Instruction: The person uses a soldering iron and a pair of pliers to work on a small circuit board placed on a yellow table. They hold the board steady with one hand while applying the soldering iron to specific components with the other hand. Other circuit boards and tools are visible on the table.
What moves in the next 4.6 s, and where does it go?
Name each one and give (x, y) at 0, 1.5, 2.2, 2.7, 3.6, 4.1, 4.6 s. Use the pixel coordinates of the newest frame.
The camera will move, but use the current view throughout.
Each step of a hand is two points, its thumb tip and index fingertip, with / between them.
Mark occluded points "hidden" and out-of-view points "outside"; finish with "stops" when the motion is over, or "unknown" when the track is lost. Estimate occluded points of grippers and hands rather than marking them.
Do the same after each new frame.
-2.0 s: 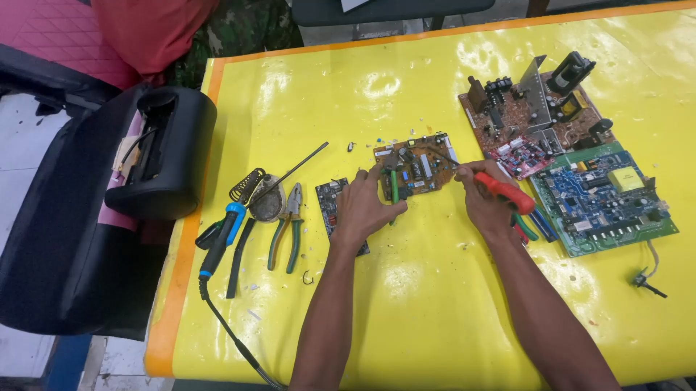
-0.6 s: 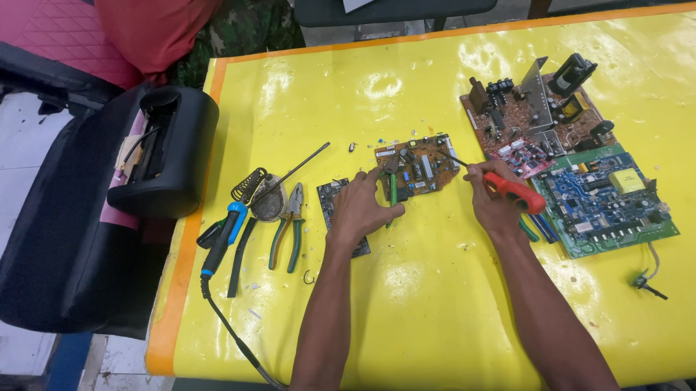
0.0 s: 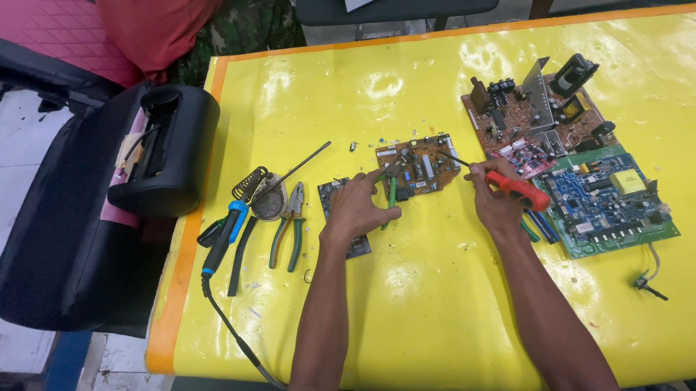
right hand: (473, 165)/(473, 171) (474, 166)/(475, 170) (485, 166)/(484, 173) (478, 168)/(478, 179) (463, 172)/(464, 182) stops

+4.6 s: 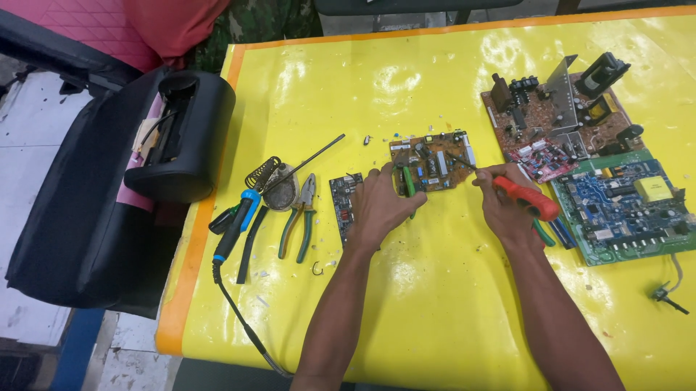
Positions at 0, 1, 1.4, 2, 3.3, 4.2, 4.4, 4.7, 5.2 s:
right hand: (477, 170)/(476, 180) (474, 167)/(475, 169) (476, 165)/(473, 170) (480, 163)/(479, 168) (474, 164)/(475, 168) (487, 164)/(487, 169) (484, 164)/(484, 172) (488, 164)/(488, 172) (491, 164)/(489, 171)

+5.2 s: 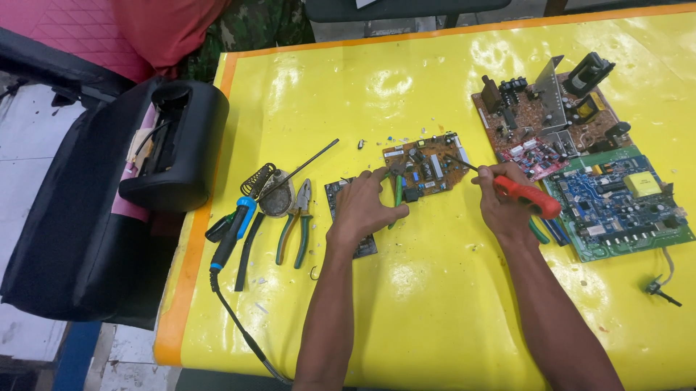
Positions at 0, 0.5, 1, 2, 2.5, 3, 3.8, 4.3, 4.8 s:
red-handled screwdriver: (506, 184) (509, 183) (516, 183) (513, 184) (509, 186) (510, 185) (521, 182) (526, 181) (530, 182)
green-handled cutting pliers: (397, 185) (401, 193) (404, 196) (404, 202) (406, 198) (407, 197) (408, 197) (409, 205) (410, 205)
left hand: (412, 207)/(383, 174) (412, 218)/(388, 181) (414, 222)/(392, 182) (411, 229)/(395, 188) (416, 226)/(396, 184) (415, 224)/(395, 183) (417, 225)/(397, 183) (414, 231)/(399, 189) (417, 231)/(402, 189)
right hand: (483, 166)/(482, 173) (485, 166)/(484, 174) (494, 167)/(492, 176) (488, 168)/(488, 178) (486, 170)/(488, 178) (487, 170)/(488, 177) (499, 166)/(498, 174) (506, 165)/(502, 174) (509, 166)/(506, 176)

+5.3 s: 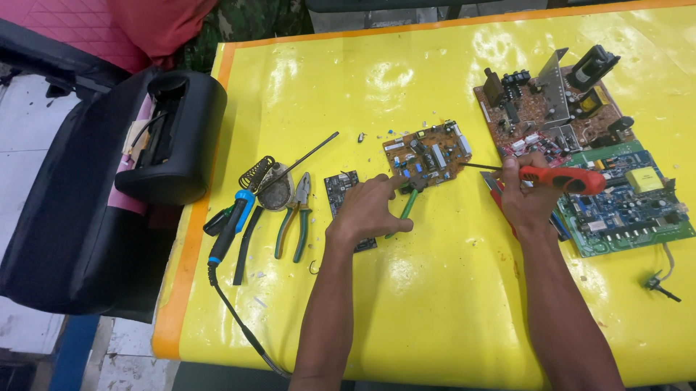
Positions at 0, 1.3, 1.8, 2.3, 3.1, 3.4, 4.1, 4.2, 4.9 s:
red-handled screwdriver: (533, 174) (527, 174) (527, 175) (517, 175) stops
green-handled cutting pliers: (411, 199) (424, 199) stops
left hand: (415, 225)/(402, 182) (432, 229)/(419, 182) (432, 228)/(416, 180) (433, 230)/(418, 184) (432, 231)/(417, 185) (432, 227)/(417, 182) (432, 231)/(420, 185) stops
right hand: (513, 158)/(509, 168) (505, 158)/(503, 165) (502, 158)/(500, 168) (496, 158)/(494, 166) (491, 160)/(490, 169) (492, 157)/(491, 166) (489, 159)/(487, 167) stops

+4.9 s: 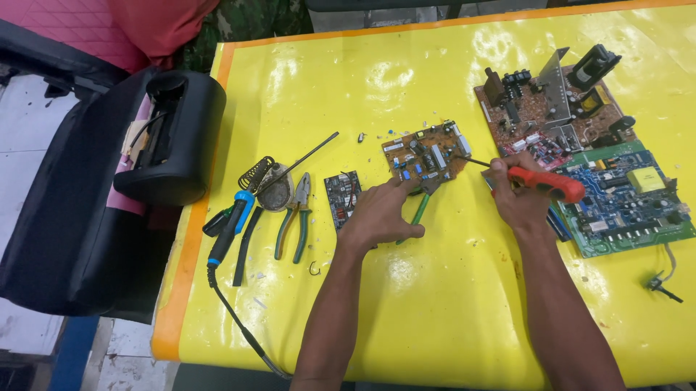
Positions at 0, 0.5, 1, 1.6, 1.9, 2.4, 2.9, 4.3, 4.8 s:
red-handled screwdriver: (521, 176) (513, 177) (519, 179) (519, 176) (526, 176) (520, 174) (515, 173) (504, 178) (509, 176)
green-handled cutting pliers: (423, 202) (425, 203) (421, 200) (420, 200) (418, 201) (392, 184) (393, 182) stops
left hand: (428, 232)/(417, 185) (429, 232)/(419, 185) (427, 231)/(415, 184) (426, 230)/(413, 183) (424, 231)/(409, 184) (398, 212)/(380, 168) (406, 206)/(380, 168) (418, 200)/(384, 167) (414, 199)/(381, 167)

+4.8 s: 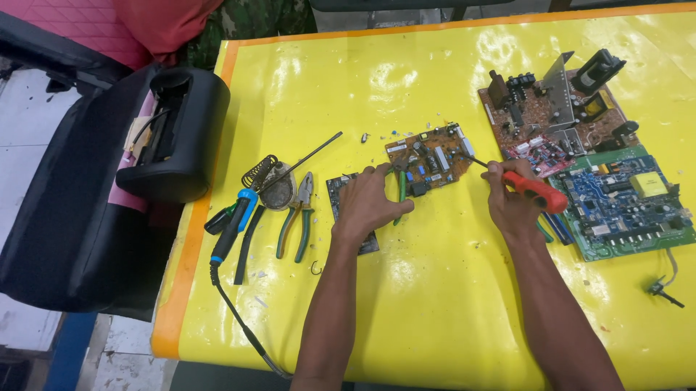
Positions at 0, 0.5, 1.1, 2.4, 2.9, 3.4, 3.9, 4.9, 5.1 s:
red-handled screwdriver: (514, 180) (517, 181) (516, 182) (520, 175) (507, 169) (499, 160) (510, 180) (520, 170) (522, 175)
left hand: (419, 202)/(386, 169) (420, 209)/(390, 172) (414, 206)/(387, 168) (415, 211)/(390, 172) (414, 210)/(390, 171) (411, 212)/(389, 170) (406, 210)/(386, 170) (410, 213)/(387, 175) (412, 214)/(388, 175)
right hand: (491, 164)/(492, 175) (493, 165)/(493, 174) (492, 165)/(491, 176) (501, 155)/(496, 158) (487, 153)/(481, 150) (479, 147)/(474, 144) (489, 163)/(484, 161) (493, 159)/(489, 167) (497, 160)/(490, 168)

